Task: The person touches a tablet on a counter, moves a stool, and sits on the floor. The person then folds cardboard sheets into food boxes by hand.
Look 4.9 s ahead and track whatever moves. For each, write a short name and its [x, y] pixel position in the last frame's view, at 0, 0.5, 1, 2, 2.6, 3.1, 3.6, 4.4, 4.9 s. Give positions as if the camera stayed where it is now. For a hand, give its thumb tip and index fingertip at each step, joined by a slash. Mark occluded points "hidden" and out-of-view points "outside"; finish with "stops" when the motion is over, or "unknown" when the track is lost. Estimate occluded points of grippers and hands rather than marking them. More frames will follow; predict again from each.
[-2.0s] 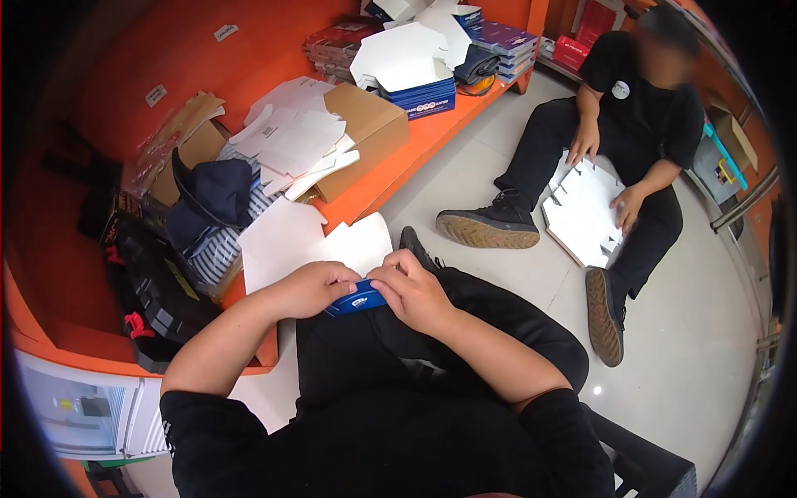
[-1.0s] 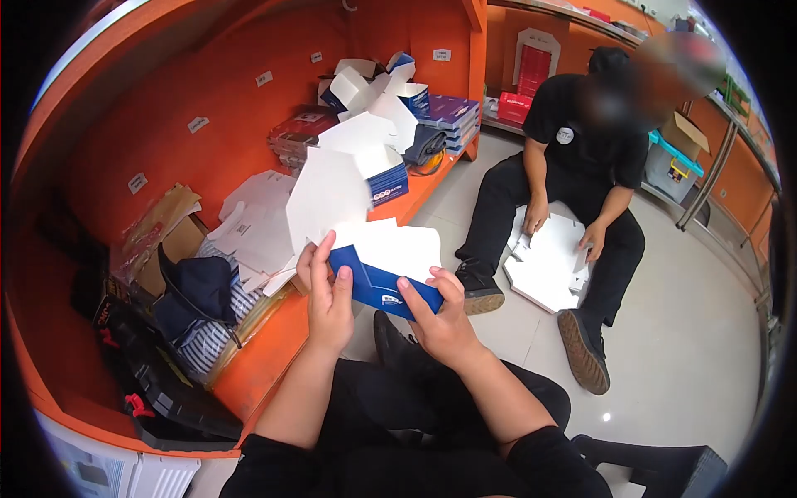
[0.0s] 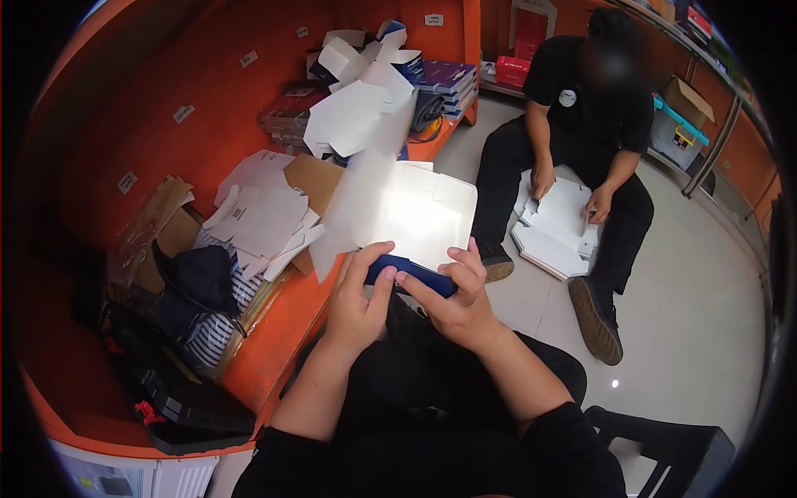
blue and orange cardboard food box: [411, 222] [367, 262] [393, 284] [415, 229] [402, 216] [391, 211] [384, 208] [391, 249] [376, 330]
left hand: [389, 268]/[382, 244] [309, 271]/[316, 271] [334, 286]/[334, 279] [376, 264]/[366, 234] [423, 278]/[431, 260] [414, 279]/[425, 259] [415, 275]/[428, 258] [333, 256]/[285, 232] [316, 317]/[323, 304]
right hand: [423, 290]/[402, 282] [520, 222]/[505, 193] [471, 231]/[438, 225] [476, 232]/[473, 227] [458, 240]/[458, 243] [446, 249]/[444, 243] [440, 258]/[431, 271] [457, 247]/[446, 236] [433, 312]/[422, 287]

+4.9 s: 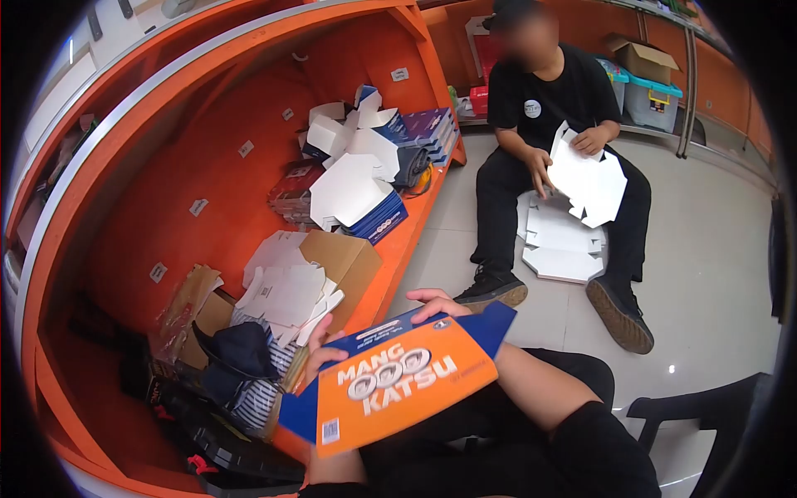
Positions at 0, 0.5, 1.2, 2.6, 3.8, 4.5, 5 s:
blue and orange cardboard food box: [396, 371] [412, 325] [434, 349] [442, 367] [355, 194] stops
left hand: [337, 365]/[342, 354] [358, 336]/[361, 322] [398, 338]/[389, 324] [354, 404]/[346, 362] [375, 381]/[374, 381] stops
right hand: [427, 342]/[414, 324] [443, 298]/[442, 294] [431, 327]/[414, 313] [446, 313]/[446, 308] [542, 270]/[548, 263] [563, 269]/[563, 264] [550, 259]/[556, 258]

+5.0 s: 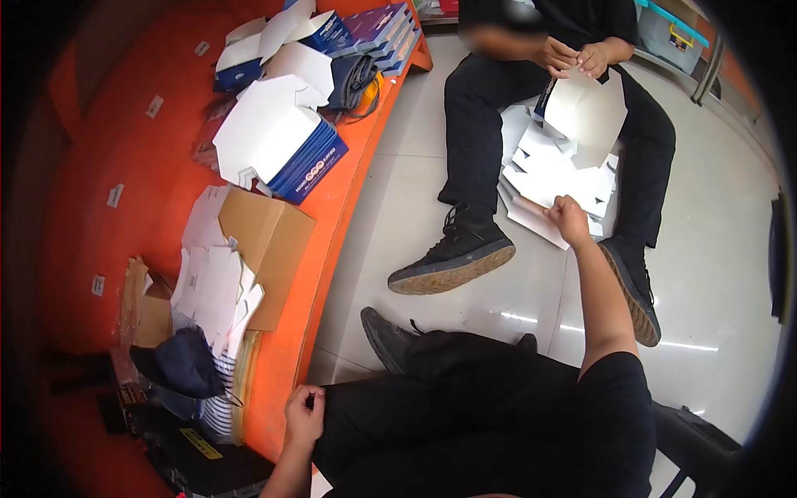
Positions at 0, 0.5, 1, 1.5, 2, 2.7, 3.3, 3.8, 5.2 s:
blue and orange cardboard food box: [558, 181] [559, 183] hidden outside outside outside outside outside [358, 411]
left hand: [319, 393]/[320, 395] [319, 393]/[317, 394] [387, 437]/[333, 362] [272, 422]/[270, 404] [325, 444]/[344, 424] [350, 485]/[339, 431] [219, 412]/[186, 384] [245, 404]/[261, 375] [310, 356]/[317, 344]
right hand: [549, 213]/[558, 213] [610, 171]/[606, 163] [542, 452]/[530, 452] [321, 450]/[292, 397] [348, 441]/[340, 395] [336, 456]/[322, 401] [399, 353]/[386, 363] [436, 315]/[418, 323] unknown

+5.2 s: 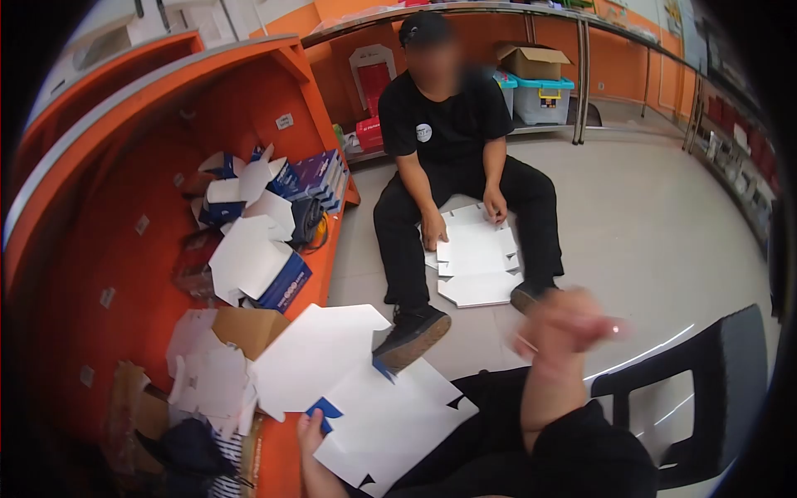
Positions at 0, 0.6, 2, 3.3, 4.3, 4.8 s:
blue and orange cardboard food box: [367, 398] [371, 403] [325, 356] [337, 348] [346, 314] [336, 322]
left hand: [317, 410]/[320, 402] [327, 414]/[332, 405] [288, 423]/[307, 397] [312, 395]/[303, 377] [322, 421]/[320, 411] [314, 430]/[303, 405]
right hand: [589, 351]/[528, 349] [626, 420]/[579, 476] [396, 342]/[396, 334] [405, 383]/[392, 368] [401, 340]/[395, 344] [380, 374]/[374, 371]

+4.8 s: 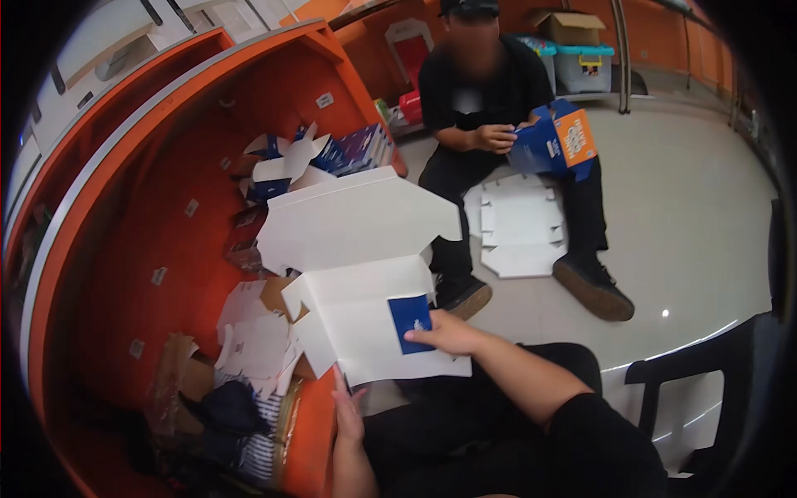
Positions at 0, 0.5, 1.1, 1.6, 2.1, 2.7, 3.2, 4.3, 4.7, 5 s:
blue and orange cardboard food box: [367, 286] [368, 283] [350, 326] [339, 328] [337, 328] [364, 330] [375, 311] [321, 349] [328, 360] [329, 363]
left hand: [340, 388]/[334, 366] [358, 378]/[359, 371] [302, 418]/[319, 382] [339, 367]/[343, 361] [348, 368]/[347, 356] [357, 370]/[369, 359] [359, 313]/[378, 297] [347, 359]/[342, 337] [359, 367]/[349, 348] [366, 370]/[358, 351]
right hand: [405, 337]/[401, 334] [420, 340]/[418, 339] [409, 357]/[408, 360] [433, 316]/[419, 315] [415, 294]/[404, 293] [433, 308]/[412, 310] [427, 312]/[415, 302] [407, 359]/[386, 347] [409, 362]/[392, 351] [411, 364]/[392, 353]

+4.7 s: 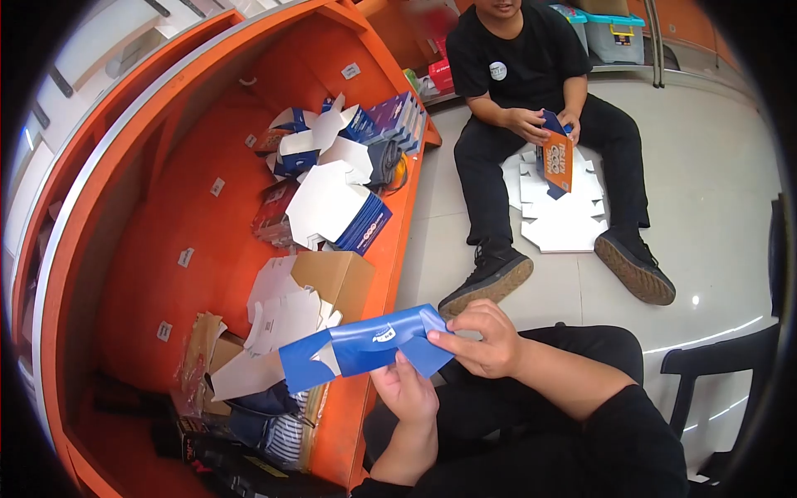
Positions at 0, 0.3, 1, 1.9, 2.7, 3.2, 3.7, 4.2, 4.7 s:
blue and orange cardboard food box: [361, 345] [362, 348] [355, 353] [451, 313] [438, 360] [455, 368] [442, 372] [448, 333] [427, 382]
left hand: [395, 353]/[385, 331] [403, 355]/[395, 334] [404, 365]/[409, 338] [457, 374]/[456, 342] [466, 400]/[470, 378] [485, 403]/[489, 376] [485, 398]/[482, 364] [412, 423]/[430, 408] [480, 409]/[469, 398]
right hand: [451, 346]/[434, 336] [453, 349]/[434, 339] [434, 370]/[420, 341] [486, 314]/[484, 284] [480, 372]/[474, 358] [508, 365]/[497, 360] [486, 368]/[482, 358] [487, 292]/[486, 288] [494, 355]/[482, 337]

